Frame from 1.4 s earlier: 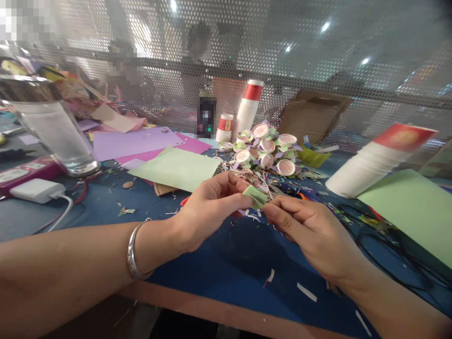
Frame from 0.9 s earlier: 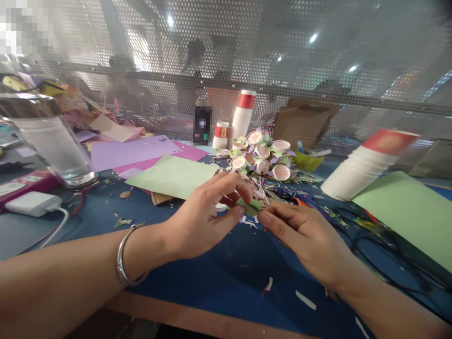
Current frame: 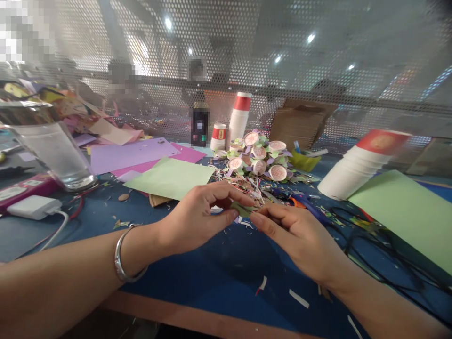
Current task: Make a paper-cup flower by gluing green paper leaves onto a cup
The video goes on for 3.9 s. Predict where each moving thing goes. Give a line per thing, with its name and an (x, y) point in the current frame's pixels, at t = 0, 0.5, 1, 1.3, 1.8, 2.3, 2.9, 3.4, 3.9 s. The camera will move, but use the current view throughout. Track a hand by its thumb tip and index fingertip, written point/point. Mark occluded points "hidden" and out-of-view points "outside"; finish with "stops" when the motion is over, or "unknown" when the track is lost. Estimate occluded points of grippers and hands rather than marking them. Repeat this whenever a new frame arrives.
small green paper leaves: (243, 210) (243, 210) (243, 211) (243, 212) (245, 213) (244, 217) (229, 207) (230, 232) (228, 253)
left hand: (240, 211)/(254, 206) (242, 217)/(250, 208) (248, 216)/(252, 207) (246, 216)/(253, 208) (246, 222)/(255, 211) (248, 226)/(256, 217) (231, 216)/(237, 210) (224, 225)/(240, 225) (221, 216)/(239, 222)
right hand: (248, 214)/(264, 237) (248, 215)/(264, 239) (247, 215)/(263, 238) (248, 217)/(266, 241) (248, 218)/(257, 239) (245, 219)/(252, 240) (255, 209)/(275, 233) (249, 223)/(271, 235) (252, 224)/(269, 235)

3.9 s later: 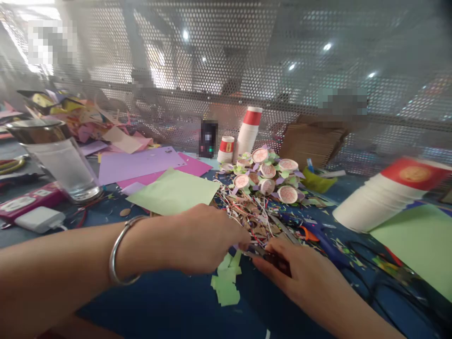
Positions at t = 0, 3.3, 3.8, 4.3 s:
left hand: (221, 249)/(241, 257) (211, 169)/(213, 160) (211, 169)/(212, 161) (218, 174)/(220, 174)

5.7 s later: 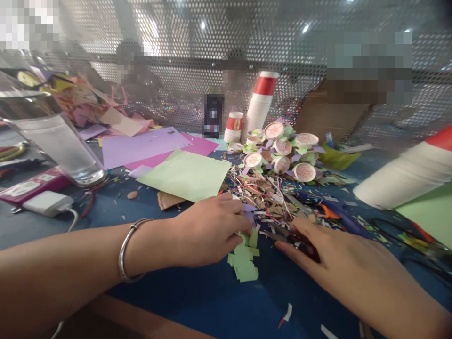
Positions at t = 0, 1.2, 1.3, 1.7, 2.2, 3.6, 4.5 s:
small dark red-handled scissors: (295, 240) (285, 235) (287, 235) (292, 231) (292, 230) hidden hidden
left hand: (240, 235)/(248, 239) (234, 233)/(243, 237) (231, 232)/(241, 237) (228, 232)/(241, 234) (232, 223)/(238, 230) (259, 233)/(257, 203) (234, 229)/(246, 232)
right hand: (280, 239)/(296, 242) (265, 232)/(267, 241) (267, 233)/(271, 243) (266, 232)/(273, 241) (266, 232)/(270, 241) (261, 217)/(260, 224) (257, 227)/(262, 242)

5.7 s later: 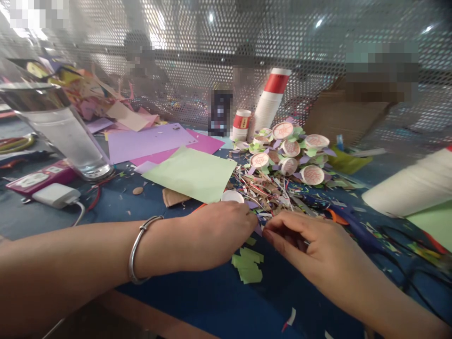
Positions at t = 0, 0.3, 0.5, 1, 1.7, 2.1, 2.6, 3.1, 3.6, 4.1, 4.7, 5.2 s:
small green paper leaves: (248, 266) (248, 266) (248, 266) (248, 266) (248, 266) (248, 266) (246, 265) (253, 257) (262, 246) (249, 199) (264, 207) (265, 205)
small dark red-handled scissors: (296, 240) (296, 240) (292, 239) (295, 250) (294, 251) (288, 271) (284, 280) (283, 280) (278, 259) hidden hidden hidden
left hand: (237, 237)/(241, 237) (235, 237)/(244, 237) (240, 239)/(251, 231) (246, 240)/(259, 236) (251, 244)/(252, 243) (243, 273)/(248, 272) (248, 285)/(234, 253) (245, 273)/(238, 266) (245, 248)/(240, 261) (255, 203)/(235, 212) (267, 213)/(245, 223) (265, 212)/(247, 222)
right hand: (265, 230)/(269, 246) (264, 230)/(268, 245) (266, 230)/(264, 238) (267, 239)/(268, 253) (263, 242)/(264, 256) (265, 269)/(265, 286) (266, 275)/(267, 291) (267, 277)/(264, 290) (261, 257)/(262, 262) (260, 240)/(264, 253) (269, 213)/(267, 219) (267, 214)/(266, 220)

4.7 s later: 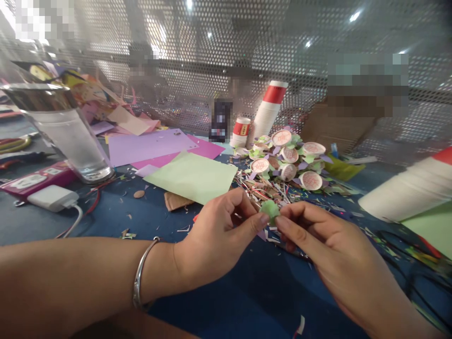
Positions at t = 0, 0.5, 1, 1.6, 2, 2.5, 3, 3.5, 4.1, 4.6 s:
small green paper leaves: (270, 210) (270, 208) (271, 208) (269, 207) (260, 231) (251, 256) (253, 252) (250, 253) (252, 260) (247, 259)
left hand: (273, 216)/(251, 226) (272, 214)/(254, 225) (273, 218)/(255, 229) (275, 213)/(252, 223) (251, 242)/(254, 255) (241, 256)/(247, 258) (238, 253)/(249, 256) (236, 252)/(246, 253) (243, 257)/(246, 268) (242, 260)/(246, 267)
right hand: (275, 216)/(272, 222) (274, 216)/(272, 224) (271, 218)/(272, 226) (272, 224)/(272, 237) (268, 232)/(264, 233) (263, 248)/(260, 261) (268, 248)/(266, 262) (268, 250)/(268, 265) (266, 253)/(270, 269) (266, 255)/(264, 266)

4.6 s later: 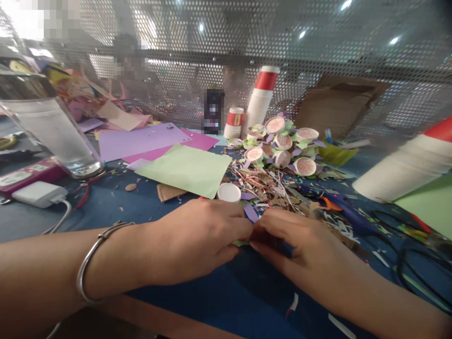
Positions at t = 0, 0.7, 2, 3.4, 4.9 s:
small green paper leaves: (240, 243) hidden hidden (259, 218) (253, 227)
left hand: (235, 244)/(239, 250) (233, 233)/(239, 237) (231, 241)/(241, 245) (274, 236)/(257, 217) (264, 241)/(251, 218)
right hand: (260, 238)/(257, 249) (259, 235)/(254, 244) (261, 235)/(255, 247) (266, 221)/(255, 214) (259, 232)/(247, 226)

